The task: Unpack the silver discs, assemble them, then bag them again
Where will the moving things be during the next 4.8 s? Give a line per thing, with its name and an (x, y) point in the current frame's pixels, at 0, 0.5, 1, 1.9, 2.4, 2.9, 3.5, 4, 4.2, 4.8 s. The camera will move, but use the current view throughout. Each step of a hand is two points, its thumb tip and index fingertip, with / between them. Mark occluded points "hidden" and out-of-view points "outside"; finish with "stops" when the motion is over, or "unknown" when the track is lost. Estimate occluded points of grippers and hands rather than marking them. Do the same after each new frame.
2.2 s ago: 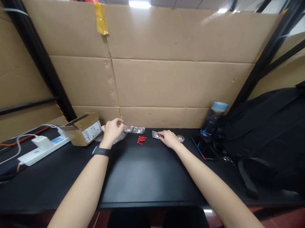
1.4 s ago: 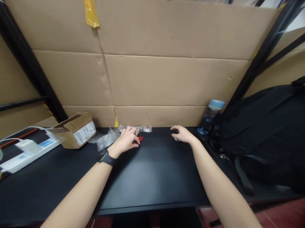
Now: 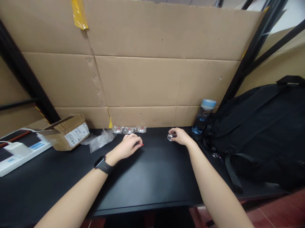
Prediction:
silver disc: (171, 136) (169, 134) (163, 133) (142, 137) (142, 137) (144, 138) (147, 144) (152, 144) (153, 144) (156, 143)
small red peg: (142, 145) (143, 142) (144, 140) (142, 138) (142, 138) (145, 138) (148, 142) (152, 142) (154, 142) (158, 142)
left hand: (141, 144)/(141, 146) (143, 143)/(143, 142) (144, 141)/(143, 142) (140, 138)/(142, 139) (141, 138)/(142, 138) (142, 138)/(143, 138) (146, 143)/(147, 143) (150, 153)/(157, 147) (149, 156)/(156, 148) (132, 139)/(134, 138)
right hand: (172, 140)/(169, 133) (170, 138)/(167, 131) (164, 139)/(160, 128) (143, 144)/(145, 134) (143, 144)/(146, 136) (147, 138)/(146, 141) (150, 142)/(150, 144) (153, 140)/(154, 143) (155, 141)/(156, 143) (172, 142)/(169, 136)

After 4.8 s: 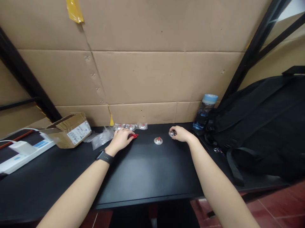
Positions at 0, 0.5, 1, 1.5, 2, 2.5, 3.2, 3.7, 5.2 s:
silver disc: (172, 133) (171, 133) (170, 130) (149, 132) (145, 133) (145, 134) (143, 133) (145, 136) (149, 146)
small red peg: hidden hidden (137, 131) (145, 135) (144, 133) (144, 134) (144, 134) (145, 136) hidden
left hand: (134, 136)/(135, 135) (131, 133)/(134, 132) (137, 132)/(138, 133) (145, 136)/(145, 135) (144, 134)/(145, 135) (143, 134)/(144, 135) (143, 135)/(144, 135) (143, 133)/(144, 134) (148, 143)/(148, 144)
right hand: (173, 138)/(170, 132) (173, 136)/(169, 132) (172, 135)/(168, 129) (149, 140)/(148, 127) (146, 141)/(146, 129) (145, 141)/(146, 129) (145, 137)/(147, 135) (149, 137)/(149, 139) (159, 138)/(158, 140)

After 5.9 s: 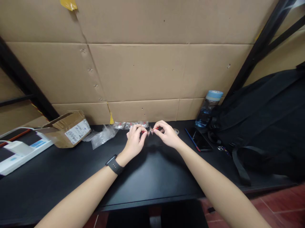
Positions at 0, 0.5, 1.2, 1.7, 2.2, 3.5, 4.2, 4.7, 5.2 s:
silver disc: (152, 131) (151, 133) (148, 133) (156, 127) (157, 125) (168, 138) (162, 140) (159, 140) (156, 135)
silver disc: (149, 132) (149, 133) (148, 133) (155, 127) (157, 126) (167, 138) (162, 140) (159, 140) (156, 135)
small red peg: (153, 130) (152, 132) (155, 129) (157, 128) (159, 126) (168, 135) (164, 139) hidden hidden
small red peg: (147, 131) (147, 133) (145, 132) (152, 127) (153, 125) hidden hidden hidden hidden
small clear plastic bag: hidden hidden hidden hidden (88, 129) (154, 140) (153, 136) (152, 135) (153, 132)
left hand: (146, 132)/(147, 134) (146, 133)/(147, 133) (146, 132)/(146, 132) (110, 122)/(108, 117) (89, 132)/(87, 129) (161, 153)/(164, 145) (158, 157)/(163, 147) (158, 158)/(162, 148) (156, 157)/(160, 148)
right hand: (155, 130)/(154, 131) (151, 132)/(153, 133) (150, 133)/(148, 125) (156, 129)/(155, 121) (159, 127)/(157, 120) (171, 143)/(164, 137) (162, 147)/(162, 141) (161, 144)/(162, 140) (158, 137)/(161, 135)

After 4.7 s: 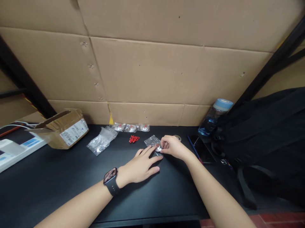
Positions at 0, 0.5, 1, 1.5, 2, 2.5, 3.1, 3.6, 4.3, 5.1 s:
silver disc: (160, 148) (157, 142) (158, 141) (156, 140) (155, 142) (155, 141) (154, 144) (153, 143) (156, 141) (155, 128)
silver disc: (160, 148) (157, 142) (158, 141) (156, 140) (155, 142) (155, 141) (154, 144) (153, 143) (156, 141) (155, 128)
small clear plastic bag: (153, 142) (154, 139) (154, 139) (154, 139) (157, 148) (156, 145) (154, 144) (153, 143) (155, 141) (155, 128)
left hand: (158, 169)/(163, 158) (156, 167)/(161, 157) (161, 164)/(165, 151) (160, 165)/(163, 153) (148, 150)/(156, 145) (151, 146)/(150, 148) (147, 145)/(151, 143) (148, 147)/(151, 145) (148, 148)/(151, 146) (133, 141)/(135, 136)
right hand: (162, 152)/(163, 148) (159, 144)/(162, 142) (161, 143)/(163, 140) (159, 141)/(161, 138) (163, 141)/(161, 139) (161, 146)/(162, 146) (161, 143)/(159, 141) (158, 143)/(154, 141) (158, 143)/(156, 140) (172, 140)/(169, 132)

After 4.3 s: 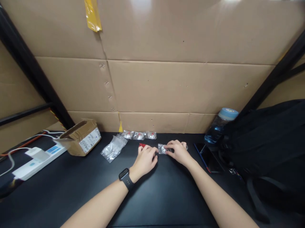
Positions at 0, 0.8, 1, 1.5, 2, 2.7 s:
silver disc: (163, 149) (162, 135) stops
silver disc: (163, 149) (162, 135) stops
small clear plastic bag: (163, 149) (162, 135) stops
left hand: (157, 156)/(159, 154) (142, 149)/(144, 144) (144, 150)/(145, 147) (143, 148)/(144, 148) (144, 149)/(146, 149) (146, 149)/(147, 151)
right hand: (166, 151)/(164, 148) (178, 148)/(175, 140) (184, 150)/(181, 144) stops

